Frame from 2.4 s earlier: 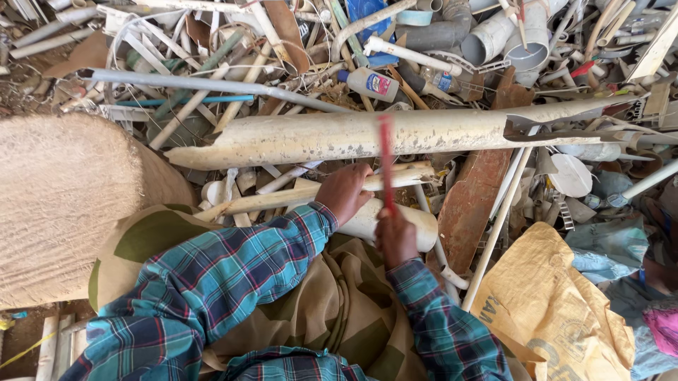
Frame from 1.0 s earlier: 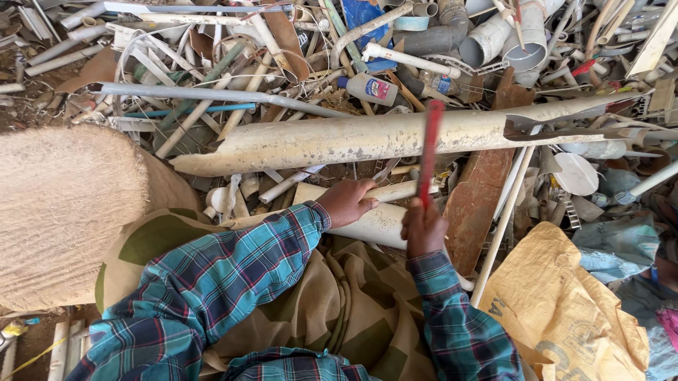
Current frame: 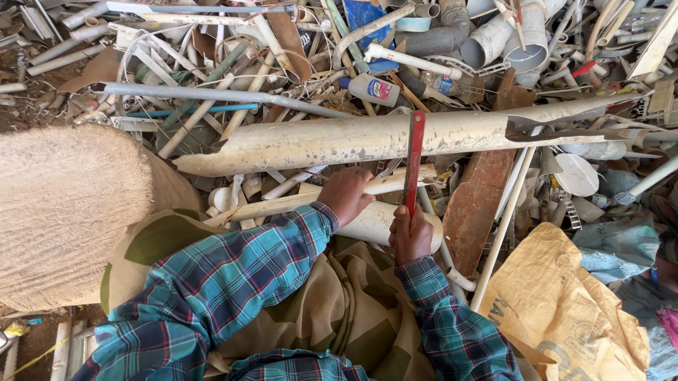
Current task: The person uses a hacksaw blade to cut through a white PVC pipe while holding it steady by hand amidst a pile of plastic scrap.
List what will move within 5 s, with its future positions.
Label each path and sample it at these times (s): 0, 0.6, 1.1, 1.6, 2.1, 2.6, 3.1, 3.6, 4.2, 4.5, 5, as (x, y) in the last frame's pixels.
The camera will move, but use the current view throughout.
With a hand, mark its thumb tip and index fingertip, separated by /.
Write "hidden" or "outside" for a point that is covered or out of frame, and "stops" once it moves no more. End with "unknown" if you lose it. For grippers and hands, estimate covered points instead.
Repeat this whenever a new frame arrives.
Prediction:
red hacksaw blade: (413, 167) (391, 172) (421, 161) (398, 172) (419, 159) (395, 172) (422, 161) (416, 168) (410, 167) (400, 170) (431, 158)
right hand: (404, 205)/(398, 215) (398, 209)/(390, 217) (407, 204)/(397, 215) (401, 208)/(392, 214) (408, 201)/(400, 210) (402, 206)/(396, 213) (407, 203)/(399, 209) (407, 204)/(401, 205) (391, 214)/(395, 218) (391, 208)/(387, 215) (410, 199)/(403, 209)

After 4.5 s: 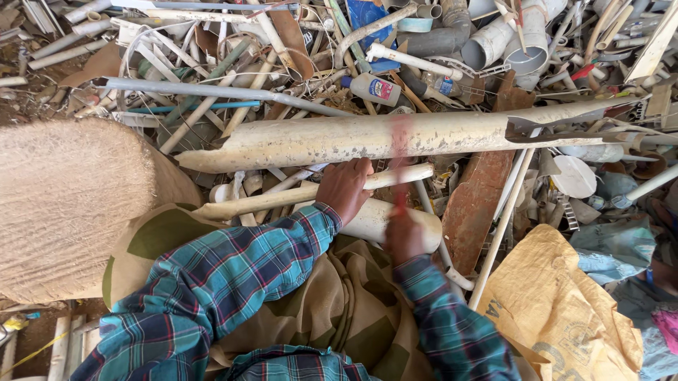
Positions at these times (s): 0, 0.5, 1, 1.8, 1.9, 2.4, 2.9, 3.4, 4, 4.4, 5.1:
red hacksaw blade: (399, 169) (430, 158) (385, 174) (428, 157) (383, 170) (422, 157) (377, 170) (419, 155) (395, 160) (417, 156) (420, 162)
thin white PVC pipe with broken end: (314, 193) (322, 198) (320, 199) (320, 202) (320, 201) (319, 204) (318, 209) (314, 205) (304, 203) (298, 198) (298, 195)
left hand: (371, 194)/(366, 174) (377, 196)/(369, 177) (377, 197)/(369, 174) (376, 201)/(368, 181) (377, 201)/(369, 181) (371, 204)/(373, 183) (370, 209)/(368, 187) (366, 207)/(361, 187) (364, 205)/(364, 186) (362, 199)/(360, 182) (358, 199)/(361, 180)
right hand: (390, 208)/(385, 215) (408, 199)/(401, 209) (384, 212)/(384, 212) (414, 204)/(406, 204) (395, 207)/(388, 207) (409, 204)/(407, 212) (387, 216)/(389, 216) (405, 207)/(402, 208) (388, 210)/(387, 210) (403, 204)/(400, 207) (401, 204)/(393, 213)

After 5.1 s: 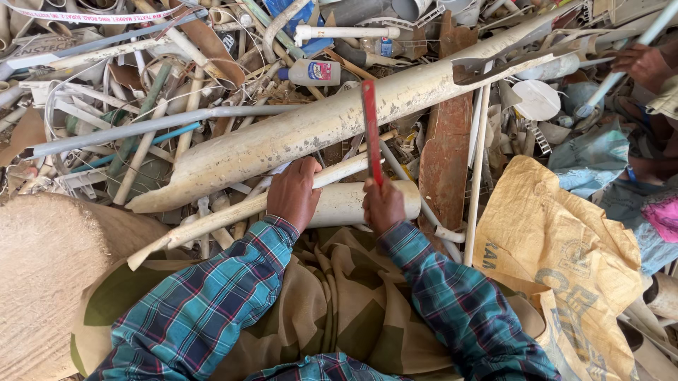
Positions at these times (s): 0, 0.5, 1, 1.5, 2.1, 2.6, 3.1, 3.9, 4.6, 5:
red hacksaw blade: (373, 135) (330, 155) (373, 136) (335, 153) (328, 161) (381, 130) (328, 162) (378, 131) (372, 138) (336, 155)
thin white PVC pipe with broken end: (256, 205) (263, 201) (260, 200) (271, 199) (265, 202) (267, 203) (258, 204) (260, 203) (266, 206) (264, 208)
right hand: (367, 182)/(362, 193) (354, 194)/(350, 195) (369, 182)/(365, 192) (350, 198)/(347, 195) (351, 193)/(348, 194) (376, 179)/(369, 188) (342, 202)/(342, 207) (368, 179)/(363, 190) (367, 188)/(366, 186) (354, 192)/(351, 202)

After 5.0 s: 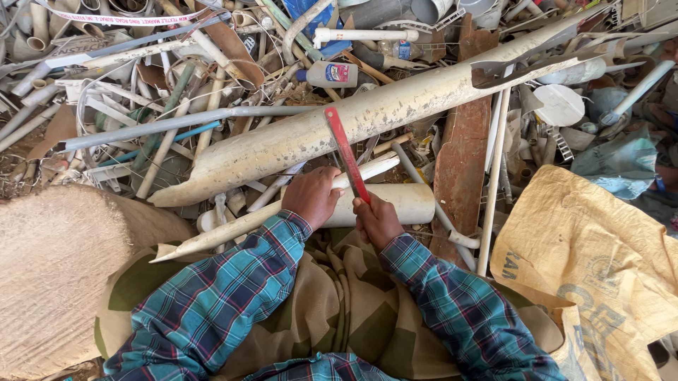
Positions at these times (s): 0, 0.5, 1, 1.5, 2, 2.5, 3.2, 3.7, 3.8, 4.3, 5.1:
red hacksaw blade: (349, 158) (394, 133) (358, 147) (383, 136) (363, 142) (394, 132) (399, 132) (392, 124) (391, 130) (391, 133) (371, 138)
thin white PVC pipe with broken end: (276, 208) (275, 211) (278, 209) (277, 209) (277, 203) (276, 202) (269, 203) (271, 200) (271, 201) (259, 201) (262, 202)
left hand: (342, 191)/(336, 174) (343, 192)/(336, 176) (342, 192)/(336, 174) (343, 188)/(338, 180) (341, 189)/(333, 171) (343, 184)/(330, 177) (339, 192)/(329, 175) (341, 185)/(328, 172) (343, 186)/(328, 177) (338, 183)/(324, 180) (340, 186)/(324, 181)
right hand: (365, 195)/(362, 205) (384, 180)/(380, 190) (369, 186)/(366, 197) (385, 175)/(380, 187) (372, 183)/(367, 192) (378, 181)/(373, 190) (387, 174)/(383, 184) (388, 173)/(379, 187) (387, 172)/(378, 185) (387, 175)/(380, 187) (375, 178)/(369, 190)

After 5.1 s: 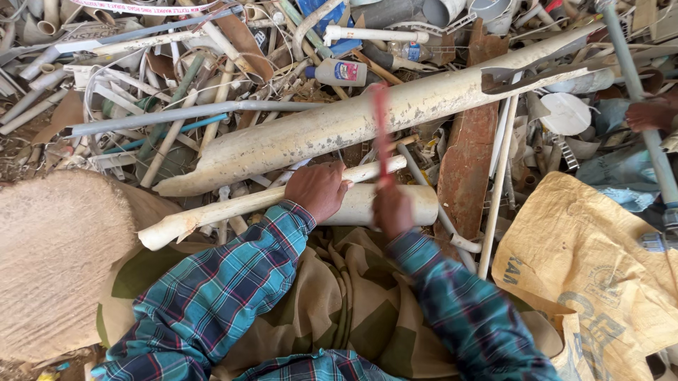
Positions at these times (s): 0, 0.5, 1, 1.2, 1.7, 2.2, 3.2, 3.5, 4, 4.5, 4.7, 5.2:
red hacksaw blade: (382, 138) (365, 144) (393, 131) (365, 141) (371, 145) (382, 132) (359, 148) (365, 147) (384, 135) (377, 139) (350, 155) (376, 143)
left hand: (351, 184)/(335, 178) (350, 185)/(335, 175) (351, 190)/(335, 180) (349, 193)/(335, 179) (344, 183)/(334, 169) (342, 180)/(331, 167) (345, 177)/(333, 164) (340, 170)/(334, 162) (334, 169)/(331, 162) stops
right hand: (385, 178)/(379, 190) (372, 187)/(368, 203) (386, 175)/(379, 190) (366, 187)/(369, 195) (377, 189)/(379, 187) (387, 179)/(391, 184) (381, 194)/(384, 191) (380, 191)/(386, 189) (389, 191)/(389, 172) (388, 185)/(393, 186) (375, 194)/(378, 192) (382, 193)/(381, 185)

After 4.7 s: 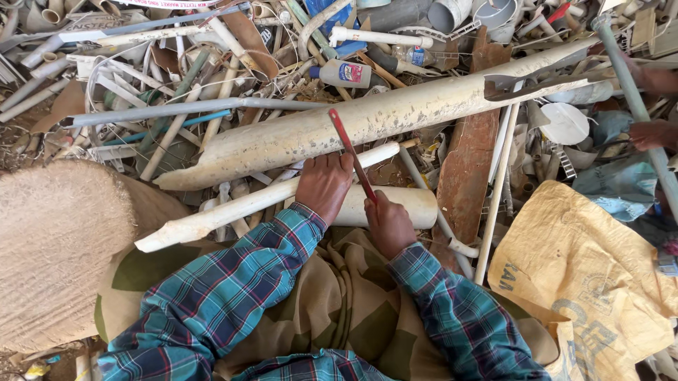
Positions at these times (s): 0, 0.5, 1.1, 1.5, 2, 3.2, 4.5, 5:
red hacksaw blade: (354, 158) (380, 146) (376, 149) (355, 157) (362, 154) (355, 161) (352, 165) (384, 156)
left hand: (342, 169)/(339, 166) (340, 170)/(339, 166) (337, 167)/(341, 162) (335, 176)/(332, 171) (332, 176)/(332, 169) (332, 174)/(332, 166) (335, 172)/(335, 164) (329, 174)/(332, 166)

